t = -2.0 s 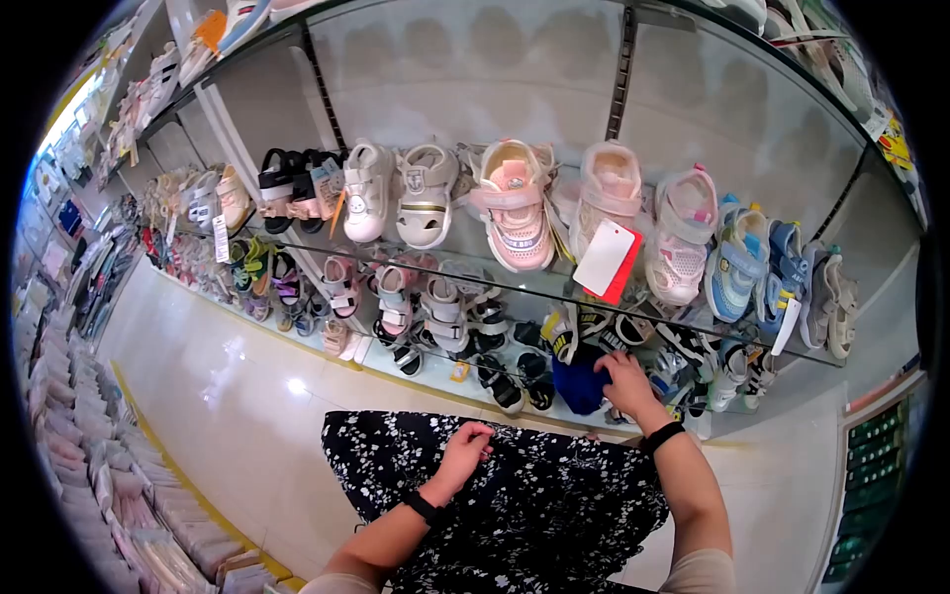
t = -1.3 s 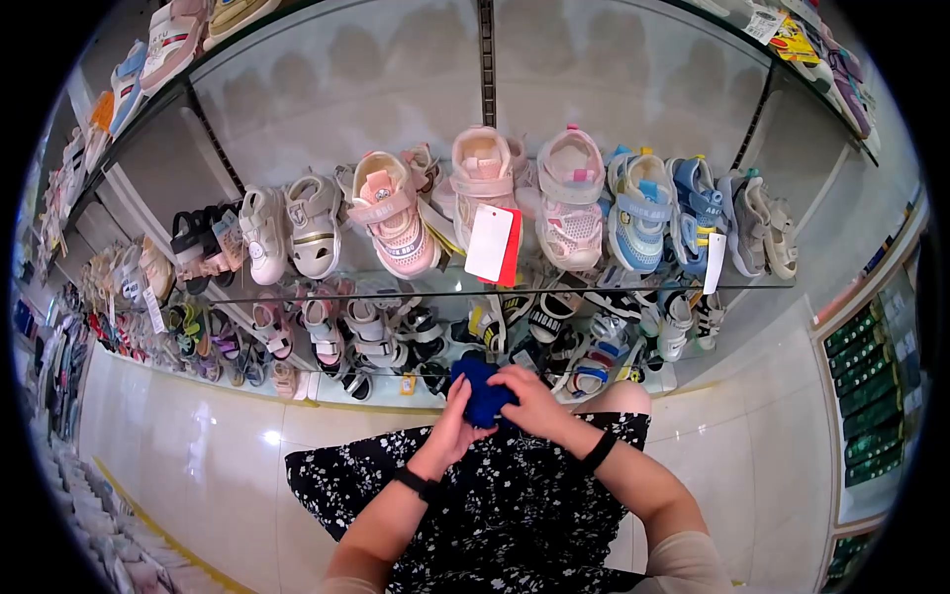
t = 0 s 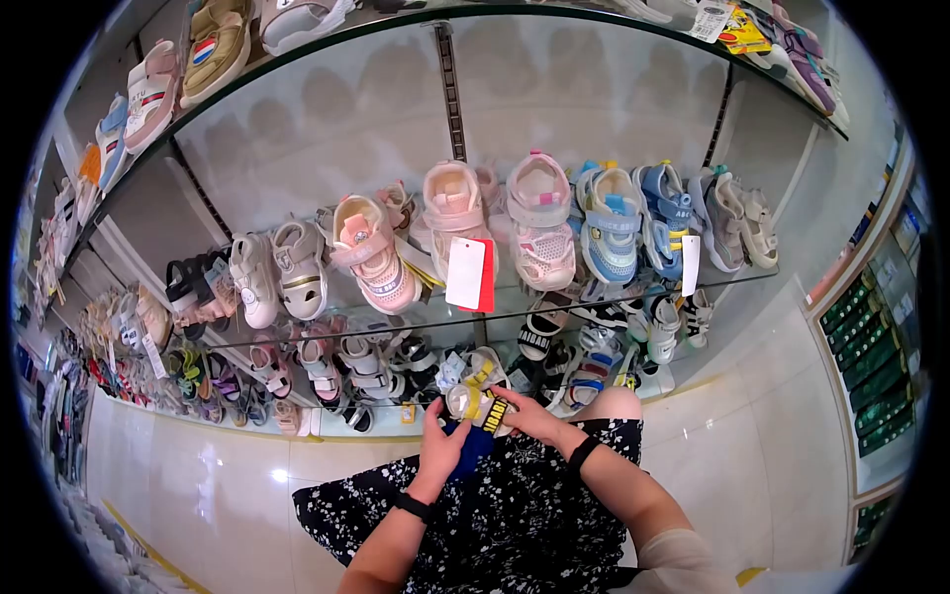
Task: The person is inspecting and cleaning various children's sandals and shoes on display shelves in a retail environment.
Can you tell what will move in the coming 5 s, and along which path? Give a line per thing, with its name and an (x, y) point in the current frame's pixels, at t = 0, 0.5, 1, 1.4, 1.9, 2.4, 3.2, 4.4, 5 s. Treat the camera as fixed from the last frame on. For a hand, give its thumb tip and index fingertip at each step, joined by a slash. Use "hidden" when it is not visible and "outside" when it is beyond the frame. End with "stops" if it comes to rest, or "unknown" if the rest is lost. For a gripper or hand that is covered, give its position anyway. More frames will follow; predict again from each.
blue cleaning cloth: (472, 450) (478, 453) (467, 462) (461, 470) (459, 488) (421, 477) (433, 479) stops
white sandal with yellow straps: (482, 408) (484, 409) (465, 419) (456, 411) (450, 443) (410, 435) (414, 433) (411, 429) (401, 430)
white sandal with yellow straps: (485, 367) (485, 367) (500, 383) hidden hidden hidden hidden hidden hidden
black sandal with beige straps: hidden hidden hidden hidden hidden hidden (516, 366) (468, 357) (471, 356)
left hand: (466, 423)/(442, 401) (480, 428)/(465, 414) (462, 434)/(465, 425) (444, 434)/(454, 433) (444, 447)/(449, 441) (396, 438)/(414, 435) (414, 440)/(430, 435) (413, 435)/(427, 433) (409, 435)/(422, 430)
right hand: (503, 420)/(490, 387) (507, 421)/(497, 390) (515, 402)/(511, 386) (500, 436)/(483, 424) (495, 457)/(475, 433) (634, 294)/(631, 284) (550, 346)/(522, 352) (485, 358)/(478, 339) (483, 373)/(486, 357)

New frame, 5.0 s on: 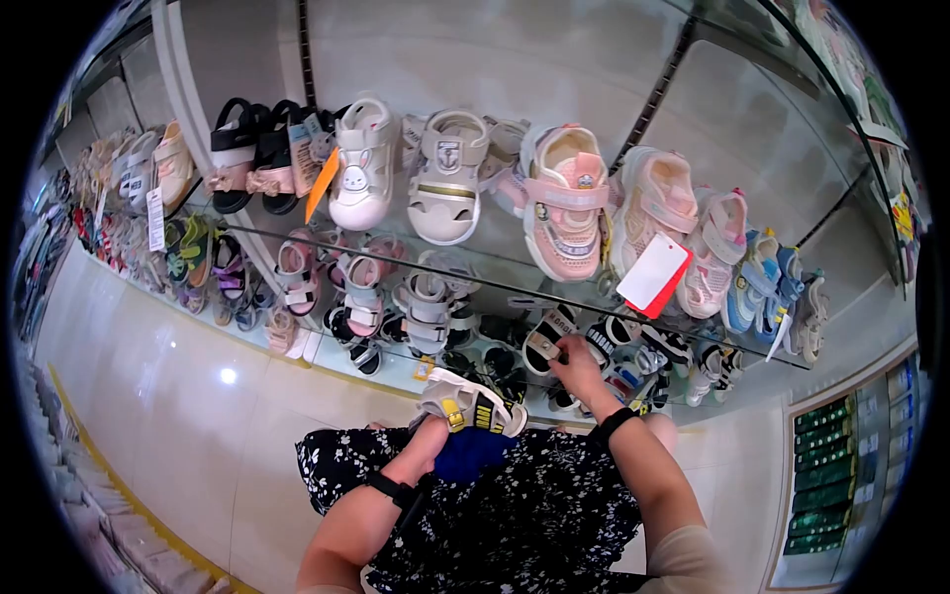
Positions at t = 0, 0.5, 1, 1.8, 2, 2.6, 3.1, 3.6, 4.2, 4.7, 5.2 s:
black sandal with beige straps: (549, 340) (522, 363) (523, 346) (524, 321) (499, 311) (499, 308) (499, 308) (499, 308) (499, 308) hidden hidden
black sandal with beige straps: hidden hidden hidden hidden hidden hidden hidden (582, 350) (558, 365) (513, 326) (511, 323)
right hand: (553, 361)/(560, 346) (537, 388)/(541, 371) (691, 303)/(706, 285) (551, 304)/(563, 289) (517, 299)/(525, 286) (686, 304)/(698, 291) (703, 321)/(714, 309) (616, 343)/(611, 329) (566, 354)/(573, 342) (524, 329)/(530, 316) (522, 333)/(535, 309)

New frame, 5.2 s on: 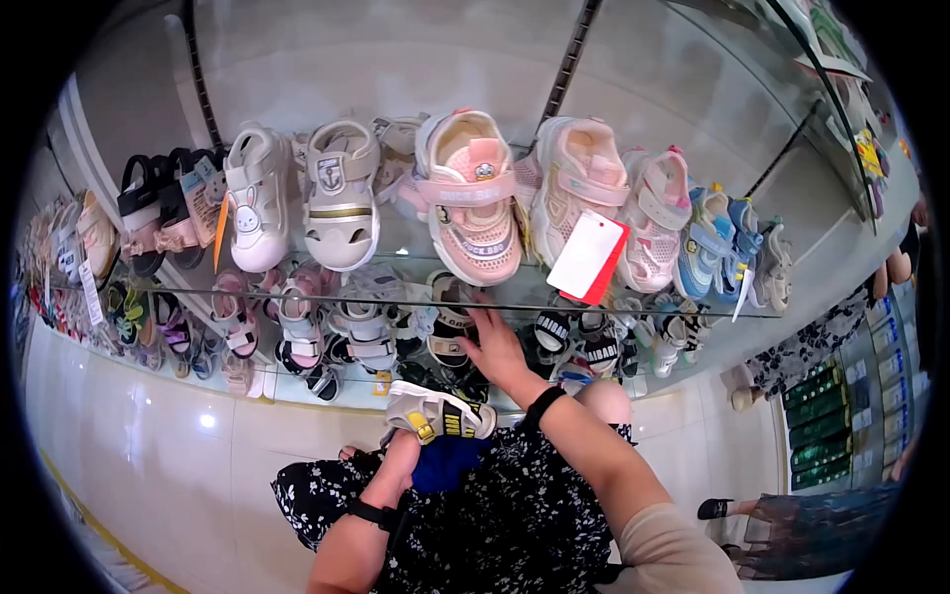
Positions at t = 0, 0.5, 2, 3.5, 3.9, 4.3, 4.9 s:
black sandal with white lettering: (552, 331) (552, 331) (513, 320) (522, 337) (526, 340) (504, 327) (512, 340)
right hand: (463, 336)/(473, 309) (596, 320)/(586, 310) (516, 275)/(525, 263) (532, 320)/(541, 298) (538, 323)/(542, 307) (513, 305)/(521, 288) (527, 339)/(526, 325)

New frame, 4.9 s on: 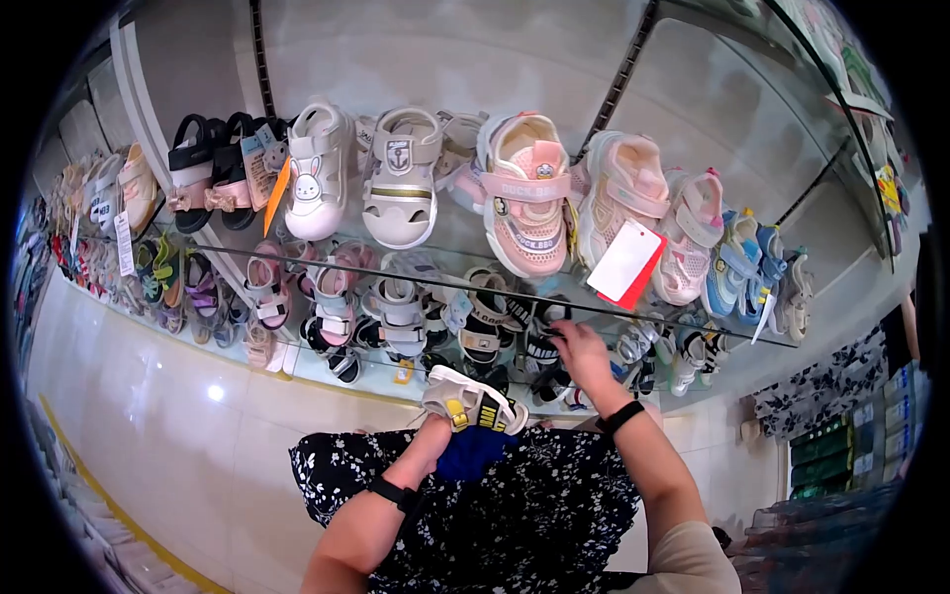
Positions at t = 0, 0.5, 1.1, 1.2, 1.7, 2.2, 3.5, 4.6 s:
right hand: (556, 340)/(558, 326) (550, 330)/(554, 319) (555, 301)/(552, 299) (555, 299)/(555, 298) (567, 308)/(564, 301) (517, 297)/(518, 278) (485, 280)/(490, 266) (557, 305)/(553, 293)

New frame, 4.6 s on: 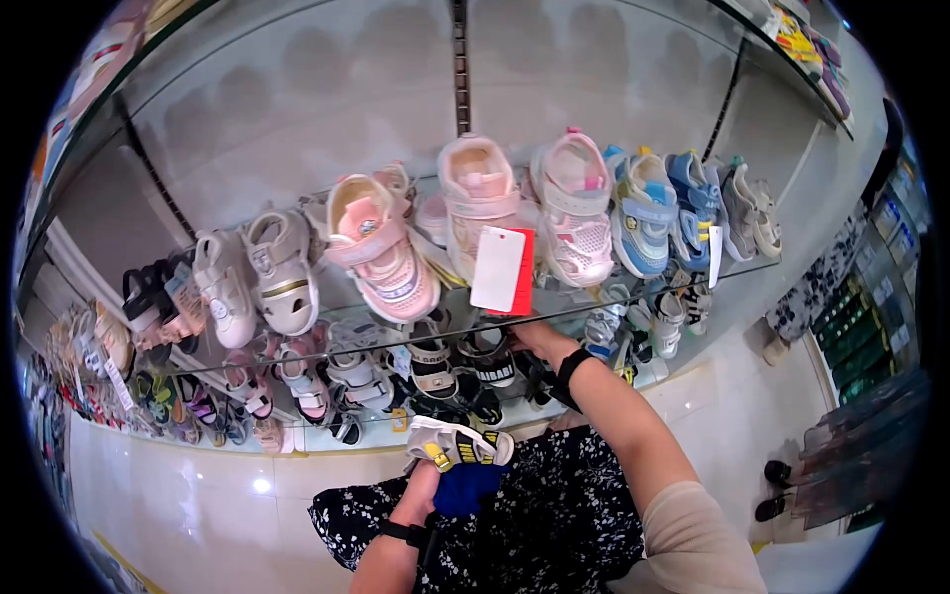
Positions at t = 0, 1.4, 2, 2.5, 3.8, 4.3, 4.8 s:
blue cleaning cloth: (466, 489) (496, 480) (493, 481) (495, 479) (502, 470) (514, 468) (631, 349)
white sandal with yellow straps: (459, 444) (497, 434) (491, 435) (493, 434) (491, 425) (459, 435) (443, 450)
white sandal with yellow straps: hidden hidden hidden hidden hidden (522, 407) (496, 422)
left hand: (445, 447)/(458, 444) (485, 442)/(493, 434) (481, 440)/(490, 434) (483, 438)/(489, 428) (481, 429)/(498, 428) (483, 446)/(525, 435) (460, 451)/(481, 453)
right hand: (500, 318)/(496, 306) (552, 302)/(555, 305) (533, 292)/(538, 298) (613, 312)/(619, 312) (565, 339)/(561, 321) (519, 506)/(507, 468) (641, 356)/(641, 322)

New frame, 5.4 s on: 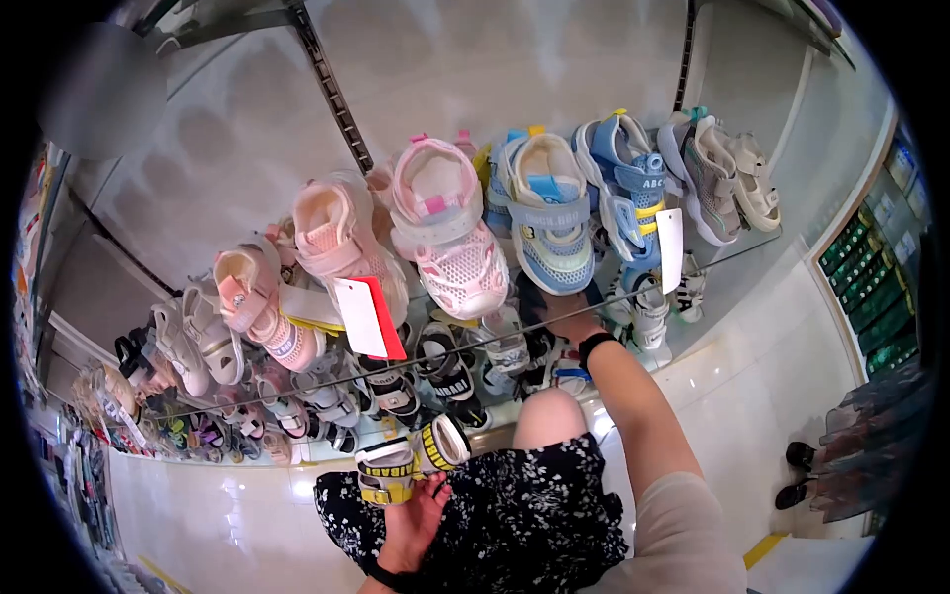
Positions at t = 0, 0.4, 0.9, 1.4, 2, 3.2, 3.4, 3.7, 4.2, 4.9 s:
blue cleaning cloth: (537, 301) (594, 372) (586, 339) (616, 417) (651, 359) (625, 346) (629, 355) (586, 409) (626, 320) (650, 361)
white sandal with yellow straps: (386, 471) (385, 469) (390, 462) (405, 456) (380, 475) (376, 471) (366, 485) (372, 481) (384, 471) (373, 458)
white sandal with yellow straps: (441, 445) (442, 446) (453, 442) (469, 438) (440, 455) (435, 454) (428, 465) (435, 462) (444, 457) (434, 451)
white closed-toe sandal: (649, 315) (649, 315) (649, 315) (649, 315) (644, 306) (563, 373) stops
white and mint sandal: hidden hidden hidden hidden hidden (623, 292) (618, 299) (550, 355) (534, 352) (534, 352)
left hand: (399, 472)/(423, 471) (398, 472)/(421, 473) (402, 464)/(430, 468) (418, 458)/(445, 458) (391, 473)/(419, 466) (385, 476)/(414, 472) (377, 486)/(404, 483) (382, 482)/(410, 474) (391, 475)/(420, 464) (385, 463)/(409, 454)
right hand: (535, 315)/(538, 283) (604, 397)/(597, 374) (550, 354)/(554, 326) (632, 386)/(628, 383) (644, 334)/(655, 319) (625, 305)/(630, 302) (622, 326)/(631, 312) (567, 380)/(572, 358) (628, 261)/(631, 254) (661, 380)/(666, 357)

